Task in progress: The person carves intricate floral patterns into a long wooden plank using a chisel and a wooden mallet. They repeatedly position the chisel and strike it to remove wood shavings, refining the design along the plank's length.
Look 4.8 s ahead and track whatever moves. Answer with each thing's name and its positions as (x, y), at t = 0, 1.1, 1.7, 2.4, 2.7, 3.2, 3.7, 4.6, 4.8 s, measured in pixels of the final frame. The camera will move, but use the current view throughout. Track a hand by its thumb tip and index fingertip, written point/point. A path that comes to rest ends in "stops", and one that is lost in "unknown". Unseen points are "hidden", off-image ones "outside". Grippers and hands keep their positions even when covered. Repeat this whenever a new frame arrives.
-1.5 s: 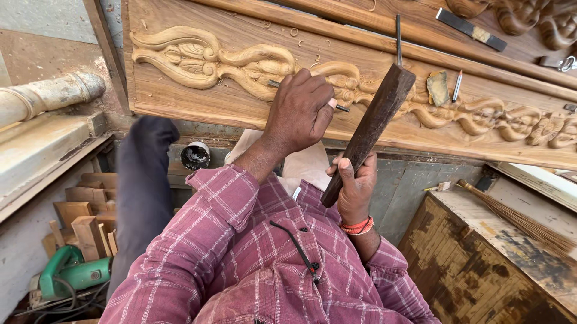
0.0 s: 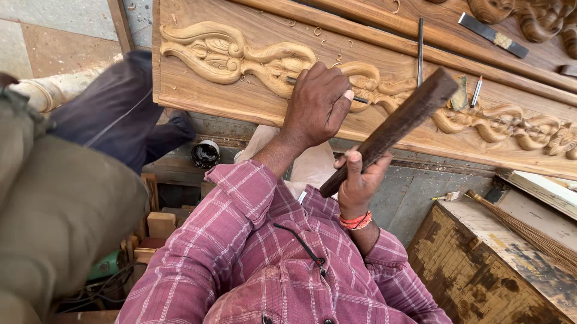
thin metal carving chisel: (327, 90) (317, 83) (324, 86) (310, 76) (311, 73) (235, 77) (248, 97) (256, 87) (249, 86)
dark wooden stick mallet: (390, 131) (385, 110) (406, 116) (398, 102) (376, 102) (418, 73) (400, 30) (227, 79) (225, 72)
left hand: (350, 93)/(341, 94) (336, 81)/(331, 85) (345, 90)/(339, 89) (325, 72)/(323, 78) (319, 65)/(322, 77) (245, 78)/(250, 73) (259, 93)/(248, 91) (259, 85)/(246, 89) (259, 85)/(246, 85)
right hand: (351, 153)/(365, 145) (354, 146)/(374, 134) (364, 153)/(383, 142) (355, 144)/(376, 132) (354, 142)/(376, 123) (395, 115)/(405, 101) (402, 84)/(397, 39) (254, 87)/(212, 80) (250, 84)/(222, 72)

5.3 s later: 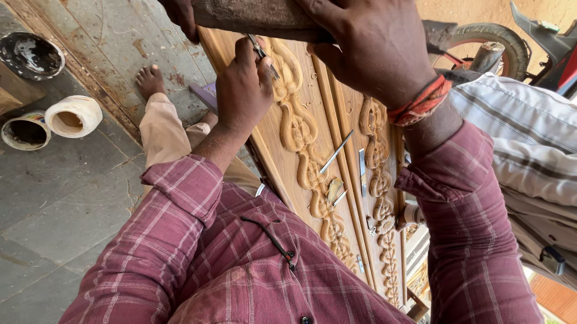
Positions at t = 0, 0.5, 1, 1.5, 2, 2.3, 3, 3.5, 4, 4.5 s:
thin metal carving chisel: (261, 52) (261, 46) (274, 57) (283, 59) (291, 64) (288, 69) (335, 85) (305, 110) (296, 108) (291, 114)
dark wooden stick mallet: (316, 18) (324, 19) (325, 36) (335, 47) (355, 58) (356, 69) (322, 186) (268, 204) (269, 188) (294, 179)
left hand: (263, 59)/(256, 43) (266, 57)/(260, 45) (275, 65)/(264, 46) (284, 67)/(279, 59) (287, 70)/(287, 62) (286, 72)/(288, 55) (323, 80)/(339, 87) (295, 98)/(298, 107) (290, 94)/(297, 108) (294, 96)/(294, 113)
right hand: (315, 40)/(316, 10) (313, 43)/(320, 11) (327, 61)/(326, 10) (335, 74)/(351, 16) (345, 94)/(367, 38) (346, 102)/(369, 47) (313, 188)/(319, 180) (255, 202)/(262, 200) (252, 184)/(262, 186) (262, 163)/(287, 182)

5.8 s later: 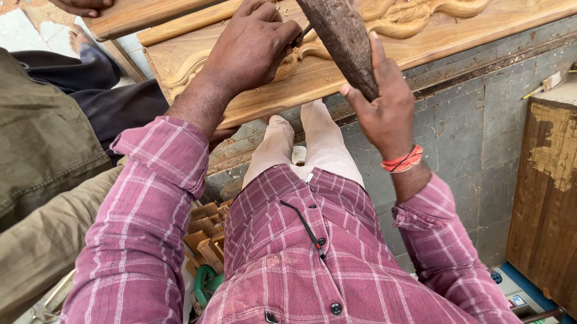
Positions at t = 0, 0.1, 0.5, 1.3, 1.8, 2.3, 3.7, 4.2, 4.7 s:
thin metal carving chisel: (296, 40) (296, 35) (283, 38) (292, 31) (316, 44) (318, 45) (299, 22) (282, 39) (264, 50)
dark wooden stick mallet: (352, 50) (364, 48) (342, 49) (395, 46) (413, 76) (401, 56) (382, 26) (349, 28) (322, 13)
left hand: (292, 43)/(292, 38) (290, 43)/(289, 37) (278, 50)/(279, 41) (284, 47)/(286, 38) (300, 51)/(310, 45) (297, 48)/(311, 47) (285, 38)/(287, 32) (278, 49)/(278, 38) (266, 64)/(261, 57)
right hand: (344, 82)/(388, 32) (346, 83)/(386, 32) (346, 79)/(375, 19) (370, 87)/(413, 31) (388, 106)/(423, 69) (370, 98)/(413, 59) (363, 65)/(397, 6) (352, 68)/outside (357, 53)/outside

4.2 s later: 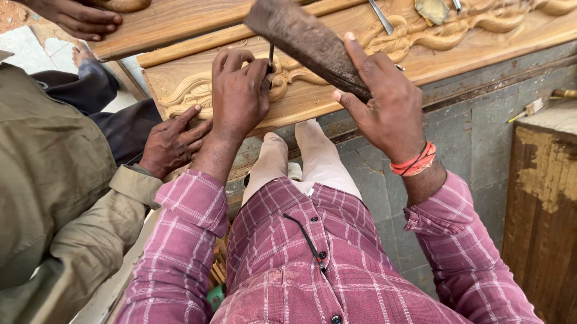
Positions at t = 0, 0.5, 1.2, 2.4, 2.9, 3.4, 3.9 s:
thin metal carving chisel: (270, 65) (254, 74) (305, 142) (306, 147) (304, 134) (289, 134) (273, 90)
dark wooden stick mallet: (329, 59) (305, 45) (416, 26) (409, 15) (404, 20) (395, 25) (382, 41)
left hand: (267, 74)/(267, 64) (255, 86)/(251, 80) (303, 140)/(304, 134) (306, 146)/(307, 141) (310, 133)/(303, 127) (294, 133)/(294, 126) (279, 96)/(273, 87)
right hand: (333, 95)/(349, 35) (338, 81)/(330, 23) (431, 52)/(438, 19) (425, 47)/(426, 17) (419, 52)/(422, 18) (407, 61)/(408, 23) (383, 76)/(390, 47)

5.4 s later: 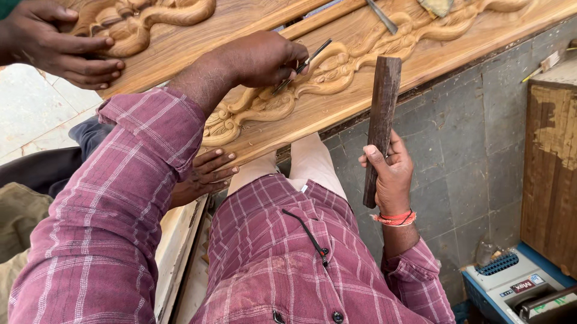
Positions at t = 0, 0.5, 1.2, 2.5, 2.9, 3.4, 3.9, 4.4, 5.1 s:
thin metal carving chisel: (303, 66) (301, 65) (305, 70) (312, 84) (312, 83) (305, 81) (308, 81) (308, 87) (202, 65)
dark wooden stick mallet: (380, 131) (374, 119) (377, 110) (359, 103) (360, 102) (379, 90) (359, 96) (366, 99) (387, 87)
left hand: (289, 73)/(299, 67) (291, 69)/(298, 66) (292, 74)/(302, 67) (295, 83)/(308, 84) (297, 86)/(309, 81) (334, 56)/(325, 68) (334, 55)/(328, 65) (338, 65)/(330, 73) (207, 61)/(205, 56)
right hand: (369, 147)/(380, 128) (362, 139)/(374, 118) (363, 132)/(376, 110) (347, 127)/(377, 99) (341, 127)/(368, 99) (355, 119)/(383, 92) (350, 119)/(376, 92) (347, 124)/(373, 97) (371, 112)/(390, 76)

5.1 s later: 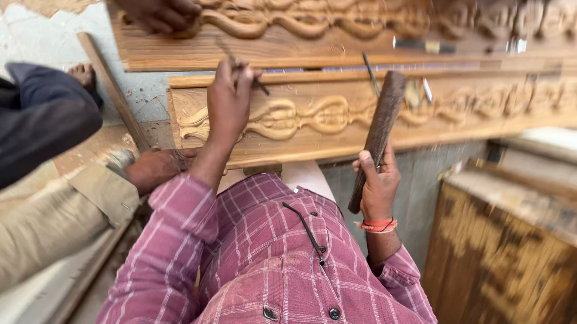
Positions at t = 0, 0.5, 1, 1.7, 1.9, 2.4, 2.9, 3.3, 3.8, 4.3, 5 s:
thin metal carving chisel: (243, 69) (243, 103) (246, 96) (250, 95) (249, 97) (252, 104) (254, 104) (252, 107) (258, 112) (253, 112) (259, 116)
dark wooden stick mallet: (377, 140) (341, 81) (296, 73) (274, 46) (267, 48) (266, 62) (273, 61) (276, 62) (282, 79) (271, 81) (284, 83)
left hand: (251, 68)/(248, 64) (251, 103)/(240, 99) (256, 101)/(247, 96) (259, 100)/(251, 95) (258, 102)/(250, 98) (258, 105)/(248, 106) (260, 106)/(250, 106) (261, 109)/(251, 108) (266, 111)/(253, 112) (263, 114)/(253, 114) (267, 114)/(255, 117)
right hand: (362, 154)/(380, 133) (349, 115)/(348, 66) (305, 108)/(288, 48) (280, 72)/(266, 39) (275, 74)/(260, 43) (278, 80)/(247, 51) (282, 82)/(251, 52) (284, 84)/(251, 55) (291, 96)/(252, 67) (290, 95)/(255, 70) (294, 95)/(254, 79)

